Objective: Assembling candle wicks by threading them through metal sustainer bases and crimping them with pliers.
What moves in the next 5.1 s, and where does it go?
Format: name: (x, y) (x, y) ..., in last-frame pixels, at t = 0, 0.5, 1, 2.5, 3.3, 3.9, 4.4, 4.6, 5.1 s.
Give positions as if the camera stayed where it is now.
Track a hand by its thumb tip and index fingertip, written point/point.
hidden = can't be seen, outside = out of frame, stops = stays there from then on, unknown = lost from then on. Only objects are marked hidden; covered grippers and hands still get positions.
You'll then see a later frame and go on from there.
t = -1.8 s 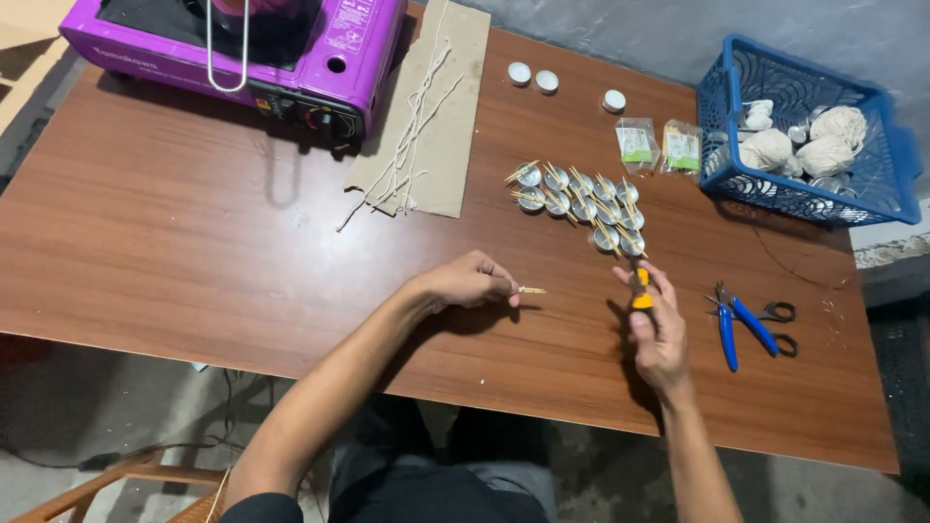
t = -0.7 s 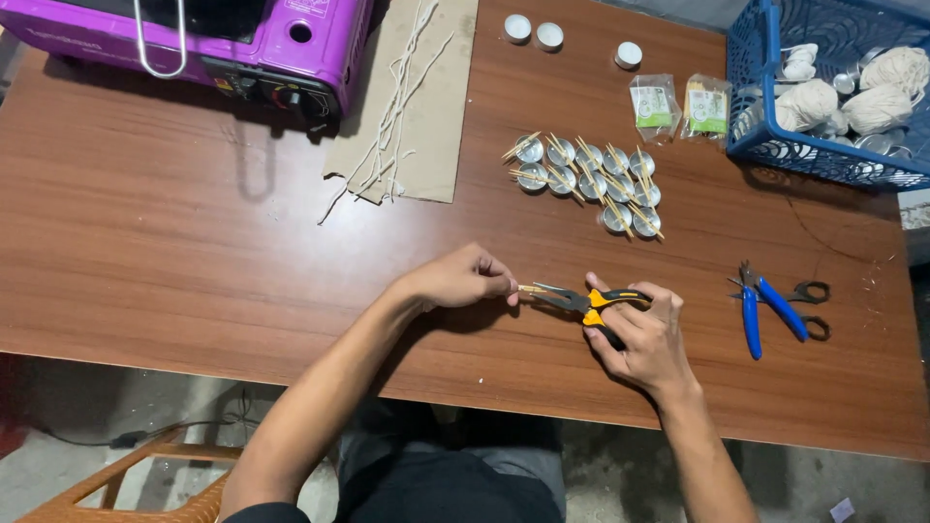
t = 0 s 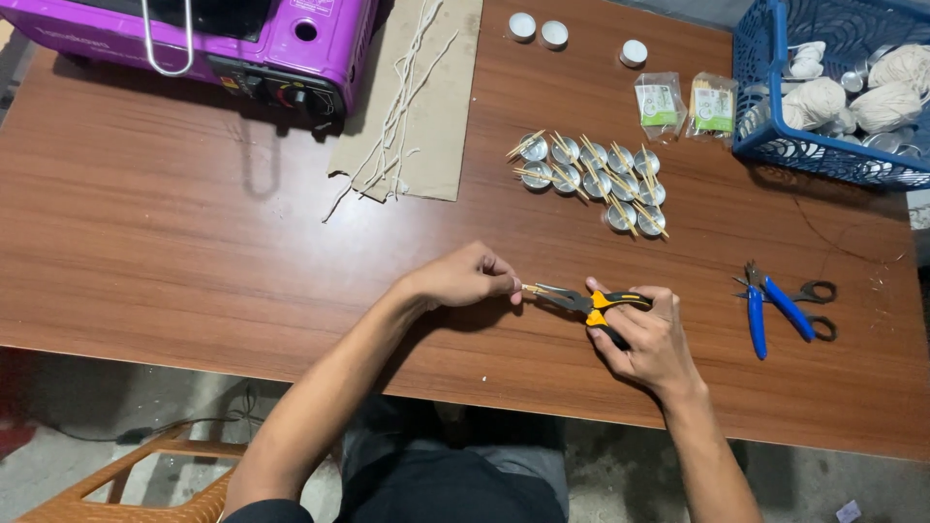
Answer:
yellow and black needle-nose pliers: (594, 307) (594, 307) (606, 301) (602, 308) (578, 288) (571, 282) (585, 276) (607, 295) (596, 299)
left hand: (515, 284)/(508, 306) (514, 284)/(516, 303) (518, 283)/(527, 295) (519, 290)/(526, 297) (520, 299)/(523, 315) (523, 296)/(527, 312) (516, 290)/(523, 304) stops
right hand: (588, 328)/(605, 331) (591, 328)/(604, 330) (598, 322)/(616, 326) (595, 325)/(619, 334) (546, 311)/(556, 293) (544, 301)/(547, 294) (554, 307)/(580, 304) (590, 314)/(621, 313) (585, 313)/(614, 317)

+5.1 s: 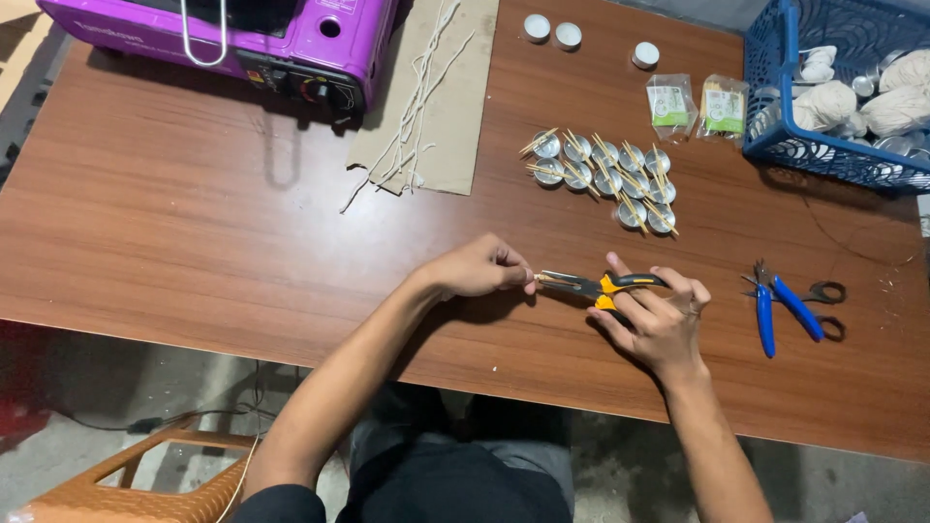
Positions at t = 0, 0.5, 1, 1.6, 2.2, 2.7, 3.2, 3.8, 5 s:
yellow and black needle-nose pliers: (604, 292) (605, 293) (605, 294) (605, 295) (607, 296) (658, 272) (613, 250) (591, 255) (595, 250)
pair of toothpicks with wick: (541, 276) (542, 278) (542, 278) (542, 280) (543, 281) (559, 257) (563, 268) stops
left hand: (530, 278)/(531, 297) (531, 281)/(534, 298) (530, 281)/(536, 295) (530, 282)/(534, 298) (531, 284)/(536, 296) (549, 262)/(555, 277) (551, 273)/(561, 281) (547, 271)/(554, 283) (545, 270)/(547, 281)
right hand: (593, 305)/(622, 310) (590, 308)/(618, 314) (589, 309)/(620, 318) (592, 313)/(622, 319) (592, 313)/(620, 317) (627, 286)/(632, 273) (565, 275)/(570, 263) stops

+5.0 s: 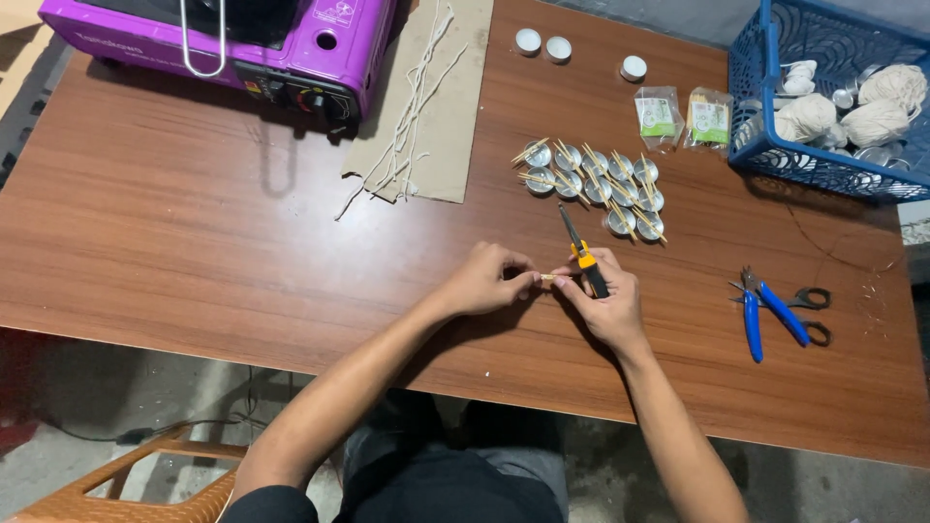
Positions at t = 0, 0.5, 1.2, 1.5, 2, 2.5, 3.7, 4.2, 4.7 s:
yellow and black needle-nose pliers: (584, 257) (594, 252) (603, 252) (606, 257) (615, 263) (601, 267) (604, 261) (603, 266) (597, 270)
pair of toothpicks with wick: (548, 276) (556, 272) (556, 264) (537, 240) (556, 267) (559, 277) (567, 280) (566, 282) (558, 285)
left hand: (536, 277)/(538, 288) (529, 280)/(549, 263) (537, 276)/(544, 265) (528, 247)/(537, 252) (544, 275)/(550, 276) (539, 290)/(547, 281) (543, 290)/(556, 278) (554, 288)/(559, 278) (543, 288)/(552, 290)
right hand: (557, 280)/(560, 270) (560, 274)/(564, 262) (569, 268)/(568, 257) (601, 267)/(582, 267) (573, 275)/(585, 262) (563, 277)/(596, 306) (563, 285)/(570, 272) stops

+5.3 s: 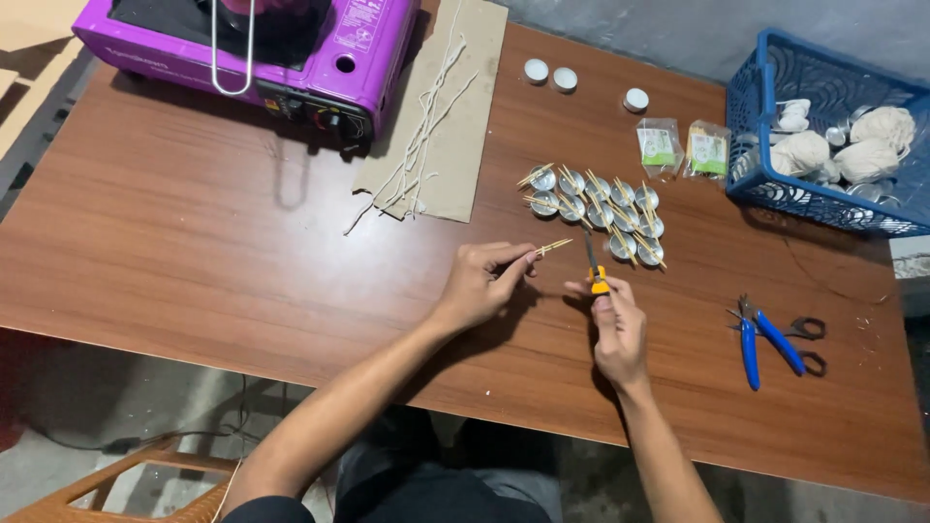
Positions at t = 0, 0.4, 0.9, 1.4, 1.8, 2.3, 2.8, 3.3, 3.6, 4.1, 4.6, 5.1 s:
yellow and black needle-nose pliers: (597, 280) (579, 288) (578, 289) (580, 293) (580, 294) (581, 306) (591, 311) stops
pair of toothpicks with wick: (546, 248) (550, 253) (553, 255) (556, 256) (552, 258) (556, 265) (562, 275) stops
left hand: (532, 256)/(545, 251) (535, 261)/(548, 260) (537, 262)/(548, 264) (539, 265)/(551, 262) (539, 267)/(551, 264) (542, 274)/(555, 268) (548, 285)/(558, 274) stops
right hand: (603, 296)/(569, 288) (587, 304)/(555, 304) (581, 302)/(557, 307) (588, 301)/(574, 327) (564, 311)/(576, 274) (561, 332)/(566, 334) (573, 329)/(573, 336) (576, 318)/(589, 341) (578, 321)/(592, 339) (570, 311)/(572, 328) (571, 316)/(576, 340) (574, 316)/(589, 343)

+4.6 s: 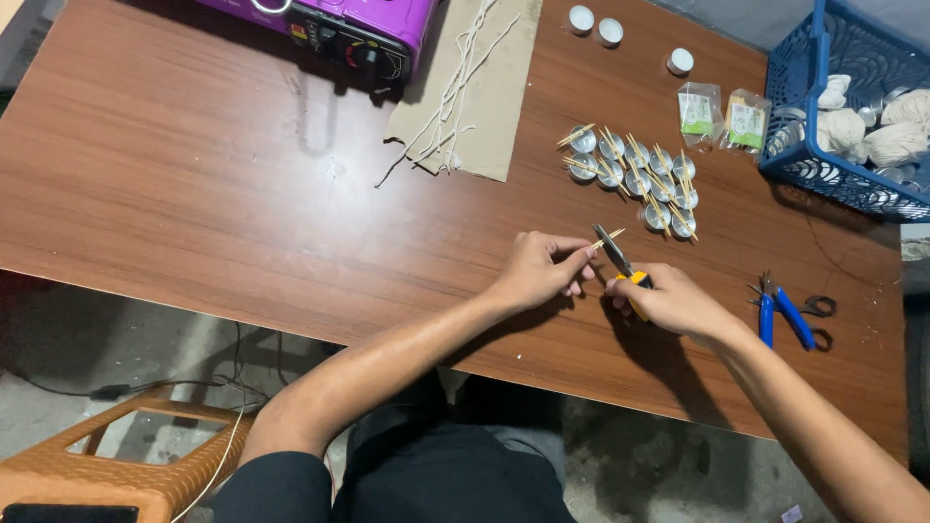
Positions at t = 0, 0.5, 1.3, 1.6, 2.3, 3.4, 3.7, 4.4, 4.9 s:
yellow and black needle-nose pliers: (631, 278) (630, 275) (630, 280) (627, 279) (634, 284) (657, 292) (654, 293) (646, 293) (640, 295)
pair of toothpicks with wick: (603, 241) (599, 243) (602, 243) (600, 242) (598, 241) (582, 259) (582, 260) (585, 270) (585, 275)
left hand: (589, 253)/(599, 247) (589, 255)/(599, 247) (589, 253)/(597, 249) (589, 254)/(598, 251) (586, 252)/(590, 246) (568, 263)/(577, 263) (569, 264)/(576, 264) (569, 270)/(578, 275) (571, 273)/(580, 276)
right hand: (611, 285)/(612, 309) (610, 285)/(623, 312) (611, 292)/(611, 313) (611, 291)/(618, 315) (630, 303)/(620, 304) (661, 296)/(676, 272) (654, 295)/(662, 307) (635, 300)/(644, 295) (629, 300)/(639, 299)

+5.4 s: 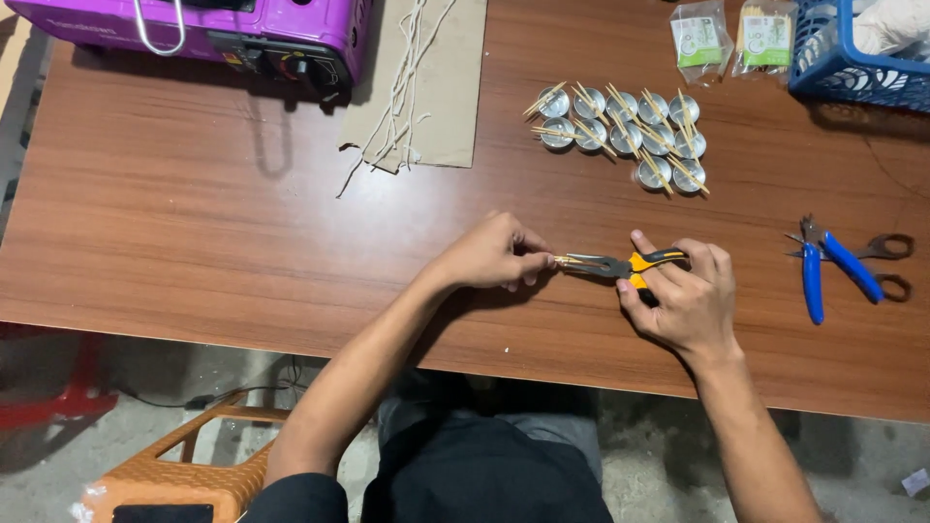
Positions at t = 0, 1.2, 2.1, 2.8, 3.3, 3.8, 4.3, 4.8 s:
yellow and black needle-nose pliers: (636, 270) (637, 274) (638, 273) (639, 277) (645, 268) (626, 253) (596, 240) (594, 242)
pair of toothpicks with wick: (564, 260) (564, 263) (566, 263) (565, 265) (572, 254) (552, 187) (557, 192) (558, 194)
left hand: (545, 262)/(559, 263) (548, 262)/(555, 277) (547, 265)/(557, 278) (548, 264)/(561, 275) (548, 256)/(566, 262) (537, 198)/(547, 192) (537, 205)/(550, 197) (538, 210)/(552, 201)
right hand: (623, 277)/(644, 281) (632, 280)/(653, 286) (633, 279)/(653, 283) (633, 282)/(656, 285) (633, 273)/(655, 275) (613, 269)/(618, 283) (583, 247)/(577, 266) (584, 251)/(563, 256)

